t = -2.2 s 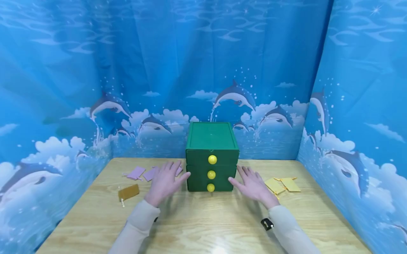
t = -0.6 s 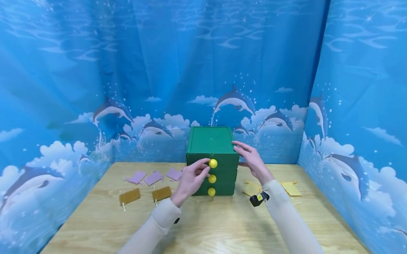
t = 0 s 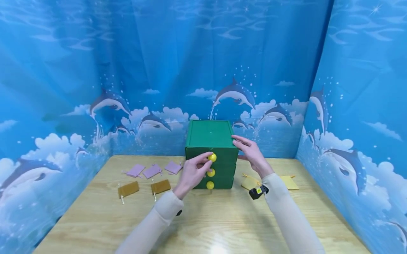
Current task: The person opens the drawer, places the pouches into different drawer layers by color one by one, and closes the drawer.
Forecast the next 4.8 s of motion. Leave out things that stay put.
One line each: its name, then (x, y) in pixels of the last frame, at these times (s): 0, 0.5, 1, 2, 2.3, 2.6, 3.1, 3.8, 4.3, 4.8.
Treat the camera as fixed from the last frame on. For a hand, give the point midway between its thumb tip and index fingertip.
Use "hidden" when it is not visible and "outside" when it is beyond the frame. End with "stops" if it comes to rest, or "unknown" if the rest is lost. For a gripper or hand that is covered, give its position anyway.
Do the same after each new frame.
green drawer with yellow knob: (212, 155) (212, 154) (211, 155) (212, 162) (212, 164) (213, 166) stops
left hand: (213, 158) (214, 158) (214, 159) (214, 169) (213, 172) (214, 175) (215, 178) (215, 180) (214, 179) (203, 173)

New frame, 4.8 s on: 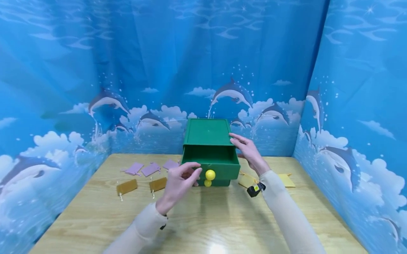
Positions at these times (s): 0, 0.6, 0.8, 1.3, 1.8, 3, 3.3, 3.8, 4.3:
left hand: (200, 170) (181, 159) (177, 158) (168, 164) (163, 171) (157, 182) (156, 185) stops

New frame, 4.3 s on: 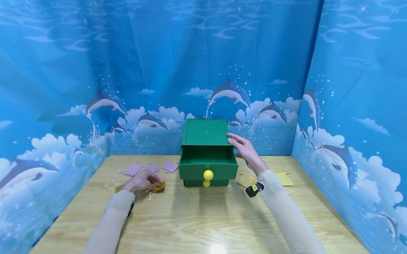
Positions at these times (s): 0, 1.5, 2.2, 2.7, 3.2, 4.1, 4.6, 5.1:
brown drawstring pouch: (158, 187) (164, 154) (176, 143) (190, 141) (201, 142) (216, 148) (218, 152) (218, 162)
left hand: (157, 186) (161, 153) (172, 142) (186, 141) (198, 141) (214, 147) stops

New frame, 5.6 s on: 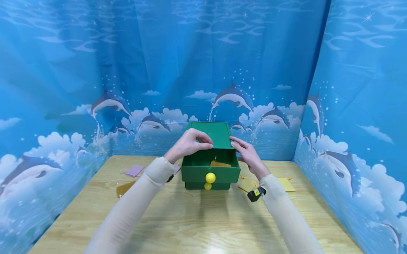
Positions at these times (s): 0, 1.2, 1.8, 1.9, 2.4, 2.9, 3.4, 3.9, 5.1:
brown drawstring pouch: (125, 188) (125, 188) (125, 188) (125, 188) (125, 188) (125, 188) (125, 188) (128, 188) (134, 187)
left hand: (212, 146) (175, 149) (159, 160) (157, 162) (145, 168) (133, 180) (123, 186) (122, 189) (130, 187)

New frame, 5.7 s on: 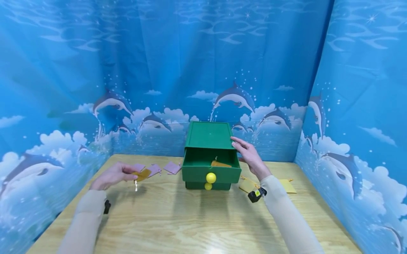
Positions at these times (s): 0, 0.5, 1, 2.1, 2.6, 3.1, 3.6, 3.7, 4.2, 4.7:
brown drawstring pouch: (143, 175) (149, 163) (158, 154) (177, 145) (185, 143) (196, 142) (204, 155) (205, 156) (201, 163) (201, 163)
left hand: (138, 176) (143, 163) (152, 154) (169, 144) (175, 142) (186, 141) (195, 152) stops

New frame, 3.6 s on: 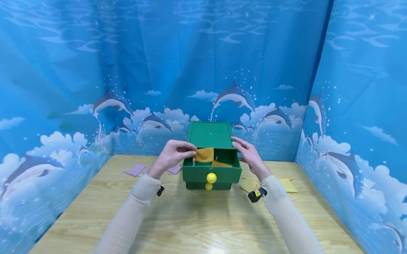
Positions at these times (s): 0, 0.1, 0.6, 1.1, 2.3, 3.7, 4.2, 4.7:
brown drawstring pouch: (204, 155) (204, 157) (201, 163) stops
left hand: (196, 152) (196, 153) (196, 155) (195, 152) (201, 160) (214, 179) (214, 177) (214, 172)

